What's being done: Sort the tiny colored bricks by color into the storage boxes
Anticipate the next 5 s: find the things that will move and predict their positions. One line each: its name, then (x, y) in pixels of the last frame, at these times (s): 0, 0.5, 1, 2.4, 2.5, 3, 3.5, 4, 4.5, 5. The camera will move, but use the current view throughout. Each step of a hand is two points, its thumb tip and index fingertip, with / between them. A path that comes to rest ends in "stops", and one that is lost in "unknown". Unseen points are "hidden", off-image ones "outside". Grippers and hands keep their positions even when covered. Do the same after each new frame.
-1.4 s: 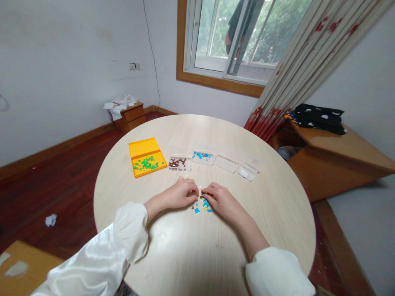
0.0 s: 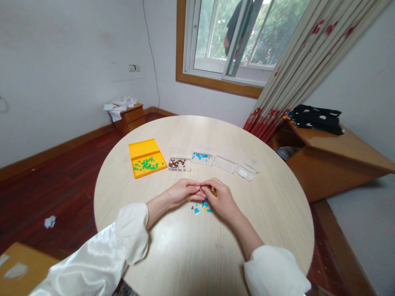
tiny brown bricks: (201, 189) (198, 189) (182, 163) hidden hidden hidden hidden hidden hidden hidden
tiny brown brick: (192, 208) (192, 208) (192, 208) (192, 208) (192, 208) (192, 208) (193, 208) (195, 195) (198, 192) (198, 190)
left hand: (203, 189)/(205, 190) (196, 196)/(206, 188) (178, 164)/(180, 159) (194, 202)/(197, 201) (192, 208)/(196, 205) (191, 209)/(193, 212) (192, 208)/(193, 213) (191, 195)/(194, 197) (201, 194)/(202, 191) (201, 189)/(199, 188)
right hand: (203, 187)/(199, 188) (203, 186)/(198, 180) (207, 184)/(200, 178) (213, 197)/(207, 200) (212, 196)/(207, 199) (209, 190)/(205, 192) (208, 191)/(204, 190) (202, 193)/(198, 192) (200, 191)/(197, 192) (202, 189)/(194, 187)

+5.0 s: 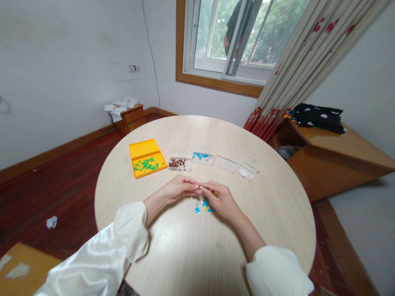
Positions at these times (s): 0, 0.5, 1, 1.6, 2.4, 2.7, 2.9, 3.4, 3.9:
tiny brown brick: (198, 190) (173, 160) hidden hidden hidden hidden hidden hidden hidden
left hand: (201, 189)/(200, 188) (174, 160)/(175, 159) (176, 163)/(179, 161) (188, 174)/(189, 173) (199, 205)/(200, 206) (200, 215)/(200, 209) (197, 210)/(199, 210) (195, 205)/(197, 206) (195, 203)/(196, 204)
right hand: (203, 189)/(195, 186) (212, 185)/(206, 186) (208, 207)/(203, 207) (199, 216)/(196, 213) (204, 210)/(202, 205) (211, 211)/(209, 206) (215, 211)/(212, 209) (210, 216)/(211, 211) (212, 210)/(211, 214)

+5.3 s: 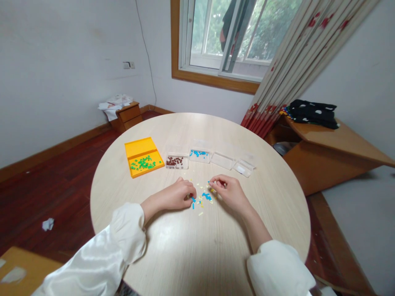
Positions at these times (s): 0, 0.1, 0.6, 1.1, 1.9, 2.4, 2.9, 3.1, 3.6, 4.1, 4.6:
tiny blue bricks: (209, 183) (209, 182) (208, 183) (205, 186) (206, 183) (208, 179) (207, 180) (208, 168) (206, 153) hidden hidden
tiny blue bricks: (193, 206) (193, 206) (193, 206) (193, 206) (193, 207) (196, 205) (197, 203) (195, 201) (186, 172) (196, 152) hidden
left hand: (191, 201)/(195, 202) (191, 200)/(195, 202) (193, 198)/(195, 202) (194, 203)/(196, 208) (195, 206)/(194, 212) (195, 204)/(195, 210) (195, 204)/(195, 209) (194, 199)/(195, 204) (186, 174)/(185, 174) (198, 152)/(198, 152) (195, 158)/(198, 155)
right hand: (210, 183)/(209, 186) (210, 183)/(209, 185) (210, 184)/(208, 186) (207, 187)/(205, 190) (208, 184)/(206, 187) (209, 180)/(208, 181) (209, 179)/(208, 181) (209, 169)/(208, 170) (208, 155)/(205, 151) (218, 187)/(214, 189) (218, 189)/(214, 189)

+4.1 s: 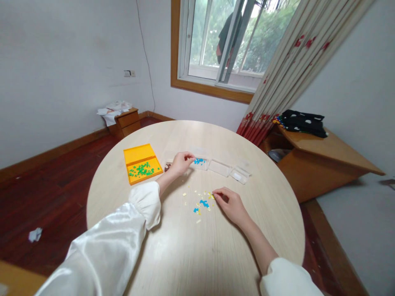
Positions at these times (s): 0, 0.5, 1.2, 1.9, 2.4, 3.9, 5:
tiny blue bricks: (205, 204) (205, 204) (205, 205) (207, 204) (209, 202) (210, 201) (207, 162)
bunch of tiny blue bricks: (196, 210) (196, 210) (196, 210) (198, 209) (198, 209) (196, 208) (193, 189)
left hand: (196, 159)/(196, 160) (193, 165)/(196, 162) (194, 214)/(199, 210) (196, 210)/(205, 213) (196, 209)/(204, 212) (195, 210)/(201, 211) (189, 189)/(191, 191)
right hand: (216, 194)/(212, 196) (216, 196)/(211, 197) (210, 206)/(200, 206) (208, 206)/(202, 207) (210, 199)/(207, 201) (212, 201)/(208, 202) (208, 165)/(204, 161)

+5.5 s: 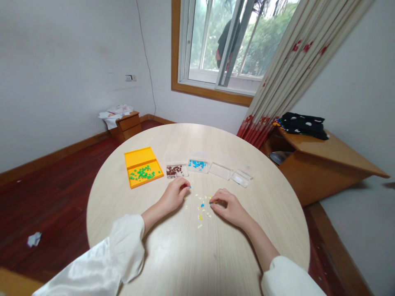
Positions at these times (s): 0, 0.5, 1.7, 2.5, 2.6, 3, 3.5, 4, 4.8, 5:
bunch of tiny blue bricks: (189, 188) (189, 187) (190, 187) (190, 186) (190, 186) (194, 197) (193, 199) (190, 191) (197, 201) (208, 182)
left hand: (188, 188)/(189, 190) (192, 187)/(189, 189) (190, 189)/(190, 189) (194, 187)/(190, 188) (193, 186)/(190, 187) (197, 194)/(196, 194) (196, 197)/(198, 196) (186, 180)/(195, 184) (191, 182)/(194, 185) (182, 174)/(186, 180)
right hand: (212, 203)/(210, 205) (211, 200)/(211, 204) (206, 205)/(200, 207) (204, 204)/(200, 207) (205, 199)/(202, 200) (199, 195)/(197, 193) (196, 197)/(191, 194) (201, 191)/(199, 185) (203, 194)/(197, 189) (214, 179)/(207, 173)

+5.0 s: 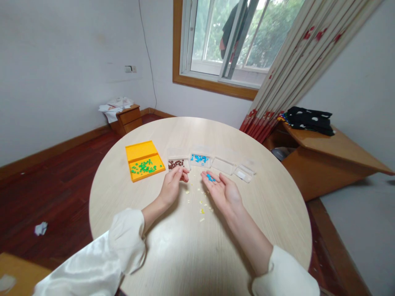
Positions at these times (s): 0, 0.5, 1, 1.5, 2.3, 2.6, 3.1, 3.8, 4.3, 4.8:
bunch of tiny blue bricks: (210, 177) (204, 161) hidden hidden hidden hidden hidden hidden hidden hidden
tiny yellow brick: hidden (215, 194) (215, 194) (215, 194) (215, 194) (215, 195) (205, 195) (203, 201) hidden hidden
left hand: (184, 168)/(188, 174) (181, 166)/(184, 172) (181, 171)/(183, 174) (182, 182)/(188, 184) (180, 184)/(185, 188) (180, 184)/(185, 188) (180, 183)/(185, 188) (191, 201)/(205, 203) (189, 199)/(200, 202) (188, 203)/(201, 208)
right hand: (216, 174)/(209, 168) (213, 145)/(212, 145) (209, 163)/(205, 164) (205, 188)/(195, 184) (224, 189)/(216, 192) (221, 191)/(213, 196) (214, 196)/(203, 197) (212, 198)/(200, 201) (215, 197)/(207, 203) (212, 203)/(204, 209)

